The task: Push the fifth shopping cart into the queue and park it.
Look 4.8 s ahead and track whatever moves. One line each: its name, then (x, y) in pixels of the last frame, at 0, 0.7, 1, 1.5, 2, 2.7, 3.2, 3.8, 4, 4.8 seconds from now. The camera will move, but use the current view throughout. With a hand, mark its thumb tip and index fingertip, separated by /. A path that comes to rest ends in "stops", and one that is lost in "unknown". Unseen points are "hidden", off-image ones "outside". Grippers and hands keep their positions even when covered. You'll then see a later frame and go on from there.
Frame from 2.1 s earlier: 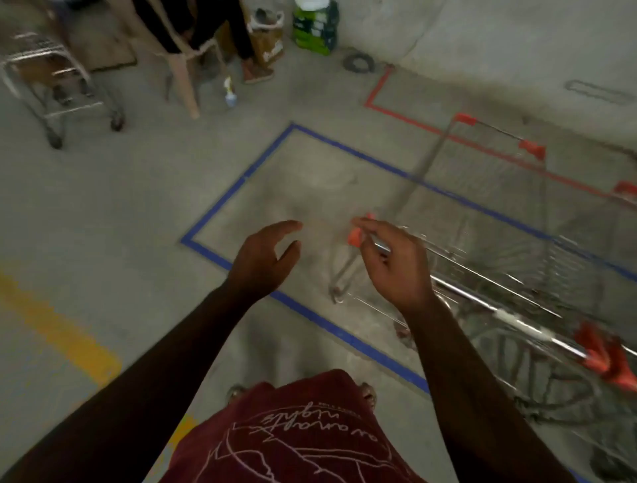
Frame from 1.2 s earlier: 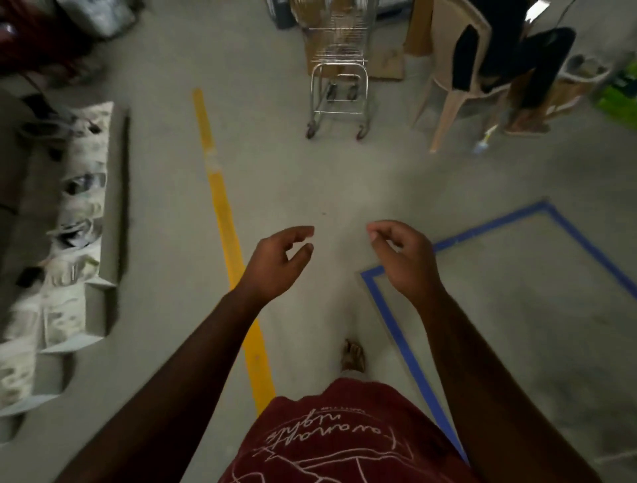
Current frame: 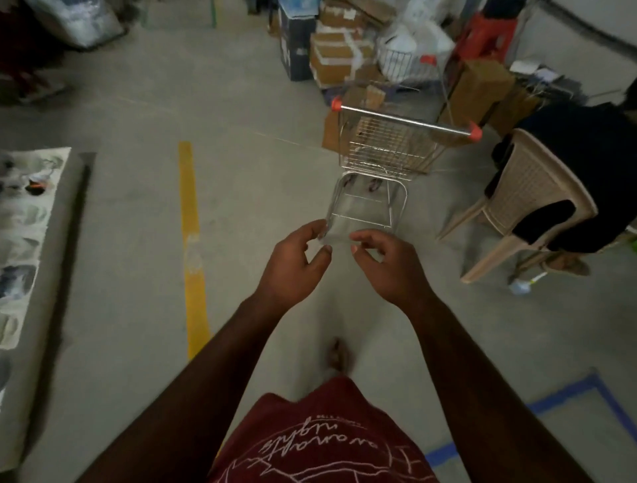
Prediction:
wire shopping cart with orange trim: (388, 139) (395, 121) (403, 132) (400, 143) (383, 170) (363, 243) (351, 319) (399, 420) (423, 462) outside
left hand: (328, 248)/(328, 223) (370, 92)/(366, 90) (361, 103)/(356, 106) (327, 100)/(330, 107) (271, 110)/(282, 114) (195, 136)/(220, 147) (180, 192)/(207, 203) (184, 319)/(208, 323) (191, 370)/(225, 373) outside
right hand: (354, 247)/(348, 239) (386, 86)/(388, 88) (375, 107)/(384, 104) (344, 107)/(355, 109) (284, 120)/(302, 130) (208, 179)/(232, 195) (162, 247)/(181, 264) (147, 418)/(186, 436) outside outside

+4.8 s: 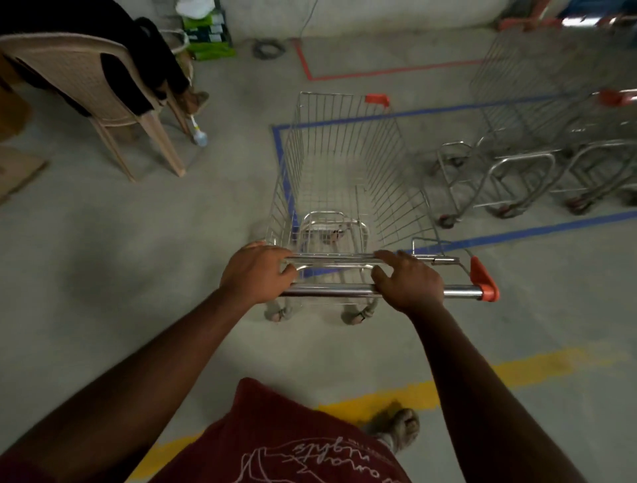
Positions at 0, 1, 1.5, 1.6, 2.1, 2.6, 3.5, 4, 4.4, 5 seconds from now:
wire shopping cart with orange trim: (343, 189) (475, 78) (500, 53) (507, 49) (528, 34) (522, 21) (531, 19) (590, 3) (601, 12) (625, 9)
wire shopping cart with orange trim: (547, 115) (547, 115) (547, 115) (547, 115) (547, 115) (547, 115) (547, 115) (568, 77) (570, 76) (580, 68)
left hand: (291, 266)/(290, 255) (427, 159)/(414, 160) (442, 128)/(436, 123) (448, 123)/(440, 120) (501, 105)/(484, 101) (499, 91)/(477, 96) (504, 92)/(482, 94) (591, 93)/(581, 83) (590, 108)/(576, 93) (613, 100)/(594, 93)
right hand: (375, 266)/(376, 251) (480, 158)/(473, 151) (496, 122)/(488, 120) (500, 117)/(490, 115) (529, 100)/(519, 100) (526, 94)/(517, 95) (539, 87)/(529, 85) (600, 89)/(590, 81) (607, 119)/(600, 93) (607, 105)/(599, 79)

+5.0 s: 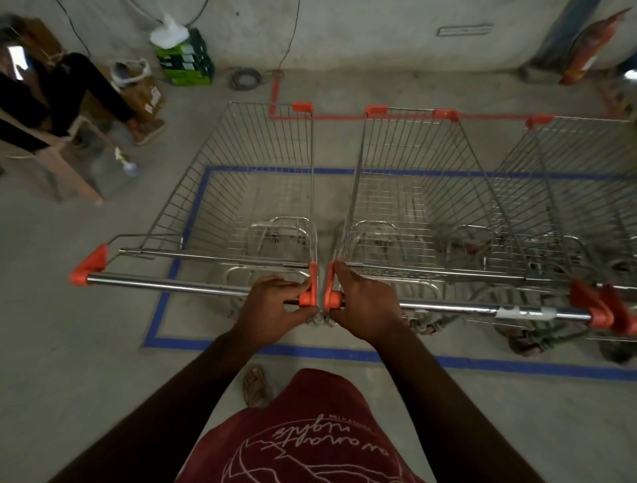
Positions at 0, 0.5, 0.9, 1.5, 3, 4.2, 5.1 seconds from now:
wire shopping cart with orange trim: (423, 199) (424, 201) (423, 202) (421, 208) (524, 242) (461, 212) (429, 208)
left hand: (318, 305)/(312, 280) (325, 312)/(318, 281) (326, 313)/(322, 280) (316, 312)/(319, 295) (606, 360)/(599, 333) (633, 337)/(587, 317) (626, 340)/(586, 318)
right hand: (330, 303)/(340, 255) (335, 306)/(342, 257) (335, 308)/(341, 261) (329, 314)/(334, 289) outside outside/(621, 320) (635, 328)/(601, 312)

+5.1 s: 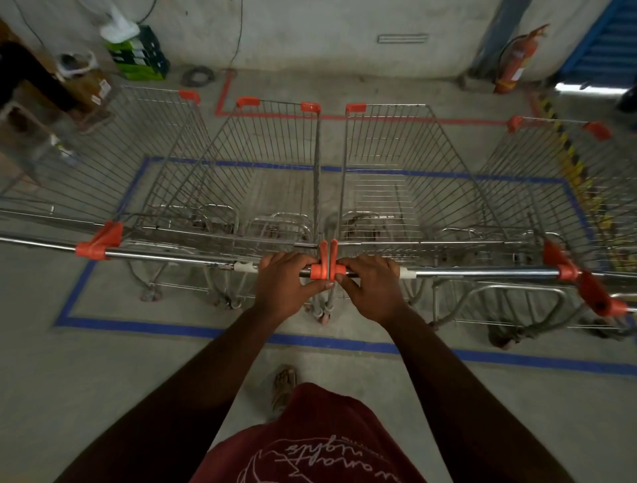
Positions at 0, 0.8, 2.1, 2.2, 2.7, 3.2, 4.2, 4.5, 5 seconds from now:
wire shopping cart with orange trim: (261, 184) (260, 185) (445, 178) stops
wire shopping cart with orange trim: (572, 204) (572, 204) (572, 204) (572, 204) (572, 204) (572, 204) (601, 207) (591, 198) (592, 198)
left hand: (333, 282)/(316, 267) (332, 283)/(316, 265) (386, 283)/(393, 274) (431, 297)/(439, 289) (547, 324)/(560, 320) (566, 273)/(570, 271) (603, 284)/(564, 275) (611, 289)/(558, 274) (610, 293)/(562, 276)
right hand: (340, 272)/(339, 265) (338, 277)/(340, 268) (433, 321)/(429, 305) (461, 327)/(455, 314) (569, 337)/(558, 326) (617, 299)/(618, 281) (609, 278)/(622, 295) (597, 269)/(612, 286) (595, 266)/(607, 286)

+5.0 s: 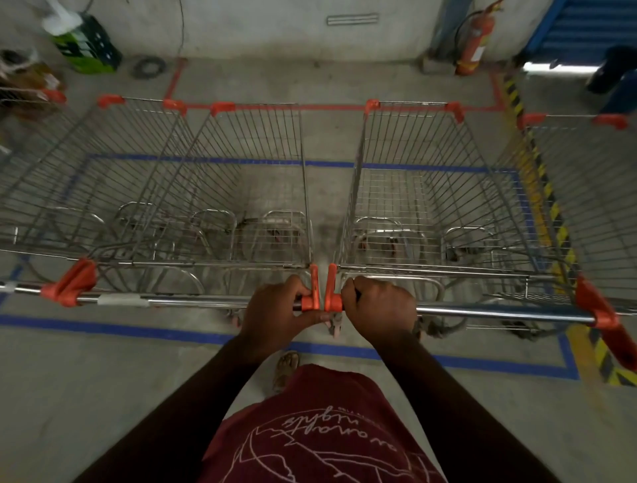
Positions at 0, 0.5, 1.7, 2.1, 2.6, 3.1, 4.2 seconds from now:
wire shopping cart with orange trim: (428, 199) (429, 204) (423, 200) (423, 200) (427, 199) (431, 207) (439, 207)
wire shopping cart with orange trim: (592, 209) (592, 209) (592, 209) (592, 209) (620, 220) (602, 212) (600, 212)
left hand: (333, 315)/(307, 294) (337, 317)/(309, 296) (467, 376)/(474, 362) (604, 394)/(607, 375) (636, 339)/(586, 298) (624, 341)/(591, 324) (634, 341)/(619, 306)
right hand: (354, 282)/(365, 303) (356, 286)/(368, 306) (523, 382)/(522, 369) outside outside/(632, 341) (629, 327)/(615, 319) (628, 337)/(612, 317)

